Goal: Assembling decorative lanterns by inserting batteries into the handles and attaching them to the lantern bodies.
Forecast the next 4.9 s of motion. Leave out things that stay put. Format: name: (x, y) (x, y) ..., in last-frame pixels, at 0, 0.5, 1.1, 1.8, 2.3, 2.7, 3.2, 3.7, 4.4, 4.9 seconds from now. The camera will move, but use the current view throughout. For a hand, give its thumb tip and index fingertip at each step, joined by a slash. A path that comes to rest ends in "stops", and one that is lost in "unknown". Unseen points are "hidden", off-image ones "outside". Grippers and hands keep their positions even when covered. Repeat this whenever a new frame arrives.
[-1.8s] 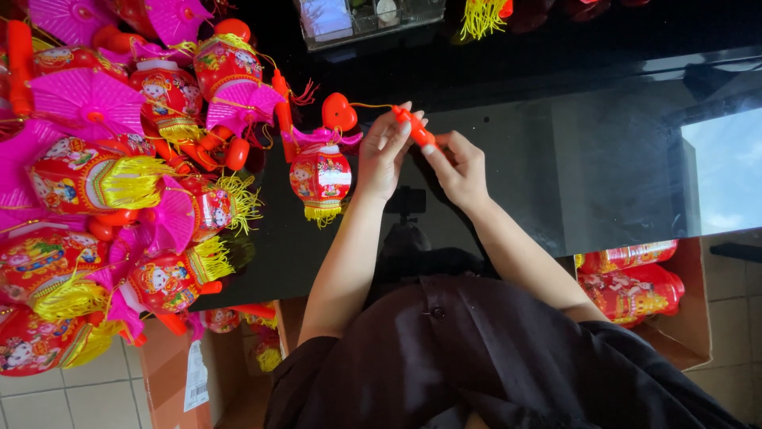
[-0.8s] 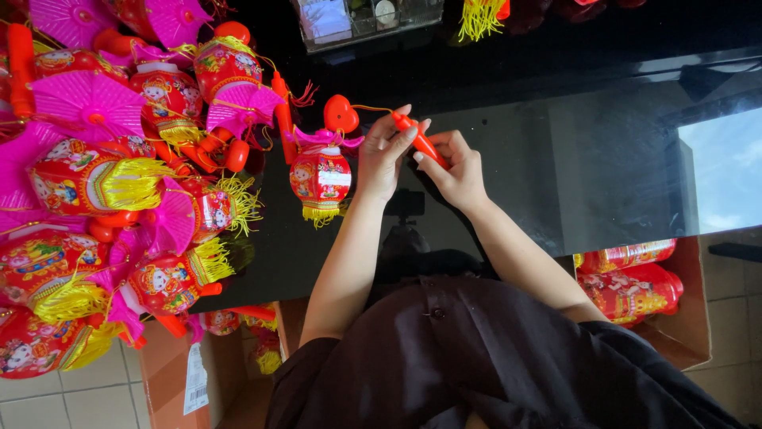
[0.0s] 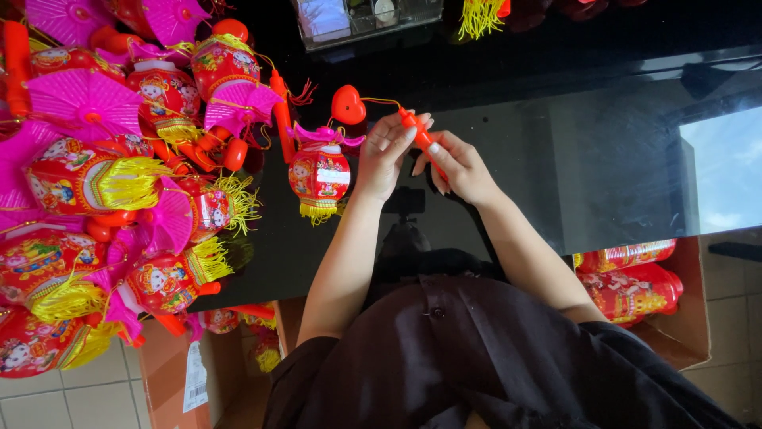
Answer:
small red lantern with pink roof and heart ornament: (319, 174) (319, 174) (319, 174) (319, 174) (323, 157) (328, 149) (362, 158) (364, 161) (380, 168) (381, 165)
red plastic lantern handle: (427, 148) (428, 156) (424, 156) (423, 155) (436, 134) (442, 126) (442, 130) (437, 134) (436, 145) (439, 140)
left hand: (414, 131)/(412, 110) (412, 133)/(410, 111) (410, 135)/(407, 115) (409, 137)/(414, 119) (416, 132)/(428, 115) (343, 143)/(306, 111) (340, 146)/(353, 135) (347, 180)/(362, 140) (372, 190)/(375, 151) (371, 184)/(375, 150)
right hand: (429, 144)/(417, 145) (429, 149)/(421, 148) (420, 155)/(415, 148) (434, 146)/(413, 159) (451, 124)/(419, 143) (450, 117)/(428, 135) (448, 122)/(429, 136) (443, 126)/(426, 139) (444, 134)/(426, 153) (447, 128)/(429, 146)

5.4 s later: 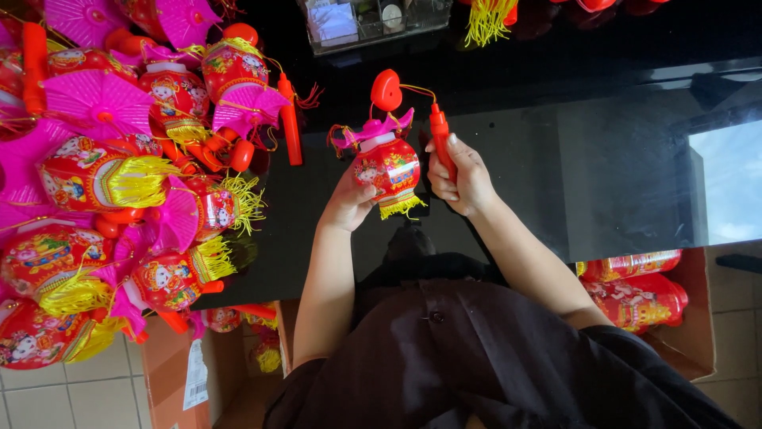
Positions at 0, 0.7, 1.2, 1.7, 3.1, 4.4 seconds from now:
small red lantern with pink roof and heart ornament: (387, 168) (389, 167) (391, 167) (383, 184) (385, 178) (334, 170)
red plastic lantern handle: (442, 145) (441, 148) (441, 153) (462, 176) (445, 177) (438, 163)
left hand: (377, 188)/(380, 153) (378, 188)/(381, 149) (382, 190)/(380, 150) (393, 200)/(350, 141) (399, 191)/(371, 175) (409, 134)/(418, 120)
right hand: (452, 137)/(431, 150) (450, 141)/(430, 149) (448, 143)/(431, 156) (455, 201)/(450, 176) (447, 157)/(433, 160) (460, 177)/(455, 171)

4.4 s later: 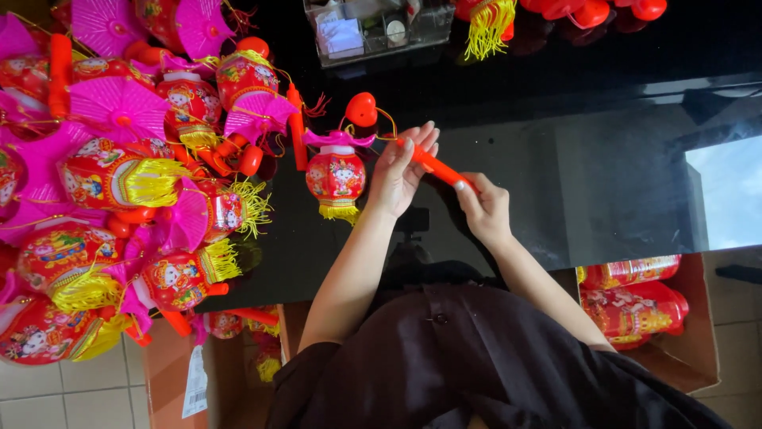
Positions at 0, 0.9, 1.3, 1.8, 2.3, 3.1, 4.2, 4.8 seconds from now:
red plastic lantern handle: (438, 168) (441, 168) (445, 171) (446, 170) (446, 171) (452, 175) (409, 206) (484, 105)
left hand: (410, 140)/(418, 127) (411, 144)/(424, 133) (408, 144)/(421, 135) (406, 144)/(419, 133) (407, 145)/(420, 133) (412, 145)/(426, 133) (385, 130)/(401, 130) (395, 134)/(416, 135)
right hand: (459, 182)/(454, 176) (465, 182)/(462, 205) (457, 191)/(467, 180) (460, 190)/(466, 178) (456, 192)/(467, 180) (462, 191)/(472, 179) (418, 228)/(411, 224) (515, 81)/(508, 78)

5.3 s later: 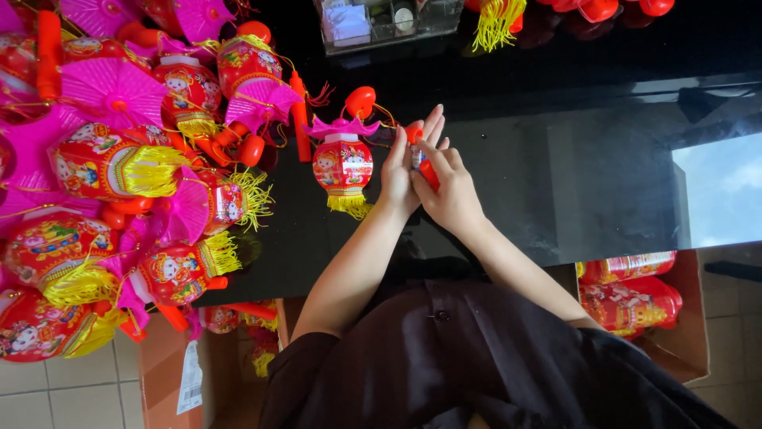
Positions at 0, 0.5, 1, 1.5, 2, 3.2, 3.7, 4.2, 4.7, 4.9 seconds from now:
red plastic lantern handle: (429, 174) (451, 129) (435, 108) (466, 142) (433, 160) (439, 157) stops
blue and white battery: (416, 156) (432, 121) (418, 99) (418, 105) stops
blue and white battery: (429, 144) (442, 120) (437, 108) (432, 96) stops
left hand: (398, 127)/(422, 121) (376, 120)/(397, 114) (377, 118)/(399, 114) (392, 117)/(411, 114) (393, 121)/(409, 112) (401, 124)/(405, 109) (398, 124)/(402, 107) (399, 124)/(403, 107) (404, 124)/(403, 107) (405, 127)/(400, 112)
right hand: (415, 174)/(421, 143) (435, 139)/(433, 106) (429, 114)/(422, 84) (480, 146)/(479, 135) (436, 179)/(440, 168) (441, 174)/(456, 164) (445, 173)/(458, 168) (444, 170)/(458, 166) (448, 169)/(460, 161) (445, 169)/(458, 159)

